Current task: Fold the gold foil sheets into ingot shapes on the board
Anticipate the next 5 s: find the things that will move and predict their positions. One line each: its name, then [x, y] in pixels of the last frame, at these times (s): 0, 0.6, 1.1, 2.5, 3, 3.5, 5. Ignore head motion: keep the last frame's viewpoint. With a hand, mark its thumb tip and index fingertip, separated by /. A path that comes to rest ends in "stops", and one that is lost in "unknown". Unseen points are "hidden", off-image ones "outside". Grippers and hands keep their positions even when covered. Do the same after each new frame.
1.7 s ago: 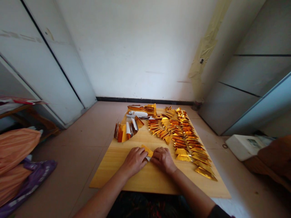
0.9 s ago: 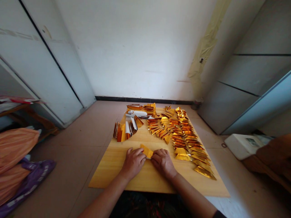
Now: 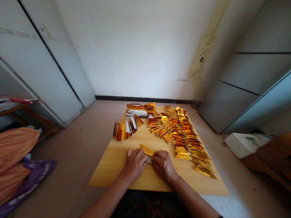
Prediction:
right hand: [152, 161]/[151, 162] [153, 159]/[152, 160] [150, 156]/[152, 158] [151, 156]/[152, 157] [155, 155]/[151, 155] [154, 155]/[150, 155] [150, 160]/[149, 158]

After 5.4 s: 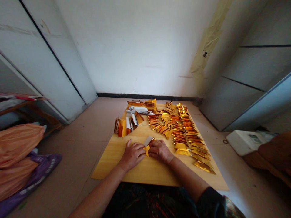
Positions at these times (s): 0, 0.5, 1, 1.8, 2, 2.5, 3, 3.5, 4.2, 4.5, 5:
left hand: [144, 153]/[145, 154] [145, 154]/[146, 153] [144, 151]/[146, 152] [140, 155]/[146, 151] [139, 156]/[145, 151] [139, 156]/[144, 154] [139, 156]/[146, 152] [140, 156]/[146, 153] [143, 155]/[146, 154] [145, 151]/[147, 151] [142, 146]/[145, 146]
right hand: [148, 153]/[149, 154] [148, 151]/[149, 154] [150, 150]/[150, 152] [147, 148]/[149, 150] [149, 147]/[149, 149] [148, 147]/[150, 148] [148, 147]/[149, 148] [153, 147]/[149, 148] [153, 149]/[150, 148] [153, 147]/[150, 147] [151, 154]/[149, 153]

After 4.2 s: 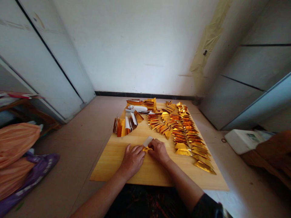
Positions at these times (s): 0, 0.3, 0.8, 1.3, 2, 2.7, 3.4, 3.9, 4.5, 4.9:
left hand: [143, 155]/[146, 154] [146, 151]/[147, 152] [142, 146]/[144, 146] [143, 150]/[144, 148] [143, 148]/[144, 149] [142, 151]/[144, 150] [143, 152]/[147, 149] stops
right hand: [153, 149]/[150, 148] [153, 147]/[150, 147] [151, 154]/[149, 153] [149, 151]/[150, 153] [151, 147]/[151, 149] [150, 145]/[152, 145] [152, 146]/[152, 145] [152, 146]/[152, 145] [150, 146]/[152, 143] [149, 145]/[152, 142]

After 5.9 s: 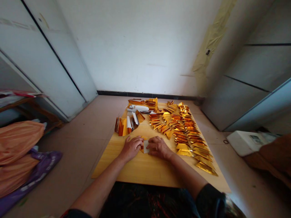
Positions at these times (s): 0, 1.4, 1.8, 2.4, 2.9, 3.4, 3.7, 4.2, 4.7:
right hand: [150, 154]/[147, 148] [146, 148]/[146, 150] [148, 147]/[145, 149] [147, 149]/[146, 150] [145, 147]/[145, 147] [145, 148]/[146, 146] [148, 146]/[147, 145] [146, 146]/[148, 147] [145, 148]/[147, 149]

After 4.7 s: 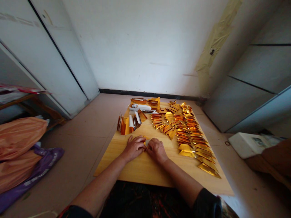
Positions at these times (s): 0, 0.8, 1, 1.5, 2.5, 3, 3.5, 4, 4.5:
left hand: [143, 149]/[146, 149] [144, 148]/[146, 150] [143, 150]/[148, 149] [143, 148]/[150, 145] [144, 145]/[145, 145] [144, 147]/[145, 143] [145, 145]/[146, 143] [143, 142]/[143, 145] [142, 140]/[145, 141]
right hand: [146, 148]/[149, 149] [153, 142]/[152, 144] [153, 142]/[151, 143] [148, 149]/[149, 150] [151, 146]/[152, 147] [149, 148]/[149, 148] [150, 145]/[150, 145] [151, 142]/[152, 143] [152, 142]/[152, 144]

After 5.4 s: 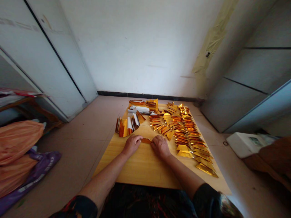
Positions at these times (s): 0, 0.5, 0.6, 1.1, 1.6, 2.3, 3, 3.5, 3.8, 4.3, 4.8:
left hand: [139, 140]/[143, 139] [139, 140]/[143, 139] [139, 140]/[143, 139] [141, 139]/[143, 138] [142, 139]/[144, 138] [142, 139]/[144, 138] [144, 141]/[145, 141] [143, 141]/[143, 144] [143, 141]/[143, 142] [142, 141]/[141, 145] [145, 142]/[143, 144]

